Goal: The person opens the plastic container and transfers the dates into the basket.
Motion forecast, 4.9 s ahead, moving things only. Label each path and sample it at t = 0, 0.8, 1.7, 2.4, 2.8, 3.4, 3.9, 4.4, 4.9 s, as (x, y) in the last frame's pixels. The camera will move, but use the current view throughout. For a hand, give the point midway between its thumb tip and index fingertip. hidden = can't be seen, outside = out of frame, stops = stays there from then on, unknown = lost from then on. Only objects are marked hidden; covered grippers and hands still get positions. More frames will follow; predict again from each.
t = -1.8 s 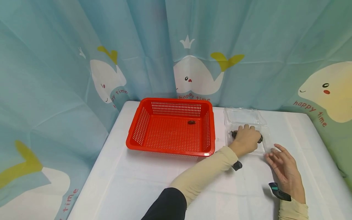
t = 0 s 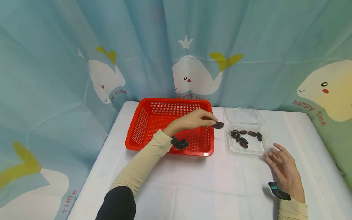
dark date: (218, 125) (187, 117) (180, 121) stops
left hand: (216, 124) (186, 116) (178, 119) (178, 120) (178, 115) (193, 117) (222, 132) (244, 142) (251, 141)

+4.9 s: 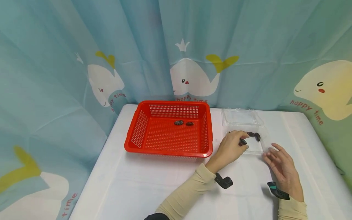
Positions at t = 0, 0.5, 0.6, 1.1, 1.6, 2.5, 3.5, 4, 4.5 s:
dark date: (244, 142) (244, 142) (244, 142) (244, 142) (244, 142) (246, 142) (248, 141) (252, 137) (261, 145)
left hand: (249, 141) (242, 136) (242, 137) (244, 139) (243, 141) (245, 144) (248, 141) (251, 138) (263, 144)

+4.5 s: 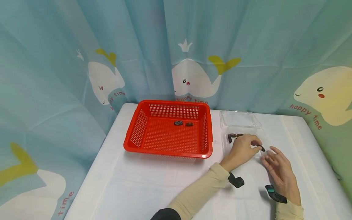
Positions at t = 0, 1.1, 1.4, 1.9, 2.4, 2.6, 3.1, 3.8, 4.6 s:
dark date: (261, 147) (241, 143) (223, 131) (196, 117) (182, 117) (178, 118) (172, 122) stops
left hand: (262, 147) (242, 140) (223, 127) (196, 113) (181, 112) (177, 114) (173, 118) (173, 120) (176, 116)

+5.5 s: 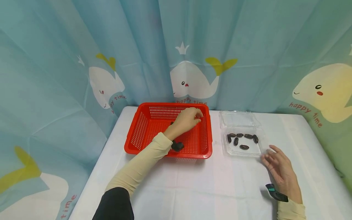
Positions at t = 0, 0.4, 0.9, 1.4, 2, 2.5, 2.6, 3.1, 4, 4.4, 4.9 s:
dark date: (229, 139) (229, 139) (229, 139) (229, 139) (229, 139) hidden hidden hidden (249, 137) (251, 130) (239, 123)
left hand: (202, 119) (220, 122) (234, 129) (237, 134) (236, 139) (236, 141) (235, 141) (237, 143) (254, 136) (254, 128) (241, 122)

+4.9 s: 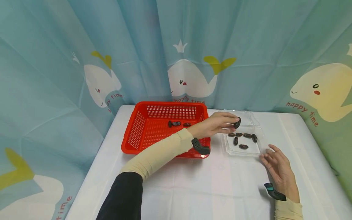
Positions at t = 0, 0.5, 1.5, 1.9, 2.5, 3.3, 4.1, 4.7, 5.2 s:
dark date: (237, 123) (214, 117) (172, 120) (165, 123) stops
left hand: (239, 122) (215, 115) (173, 116) (166, 120) (164, 123) (168, 115) (193, 116) (214, 121) (233, 131)

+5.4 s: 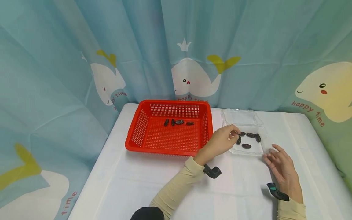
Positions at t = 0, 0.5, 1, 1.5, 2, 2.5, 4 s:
dark date: (239, 141) (239, 141) (239, 141) (240, 139) (241, 140) (243, 139) (243, 127)
left hand: (239, 135) (241, 138) (238, 141) (239, 142) (238, 141) (240, 139) (241, 126)

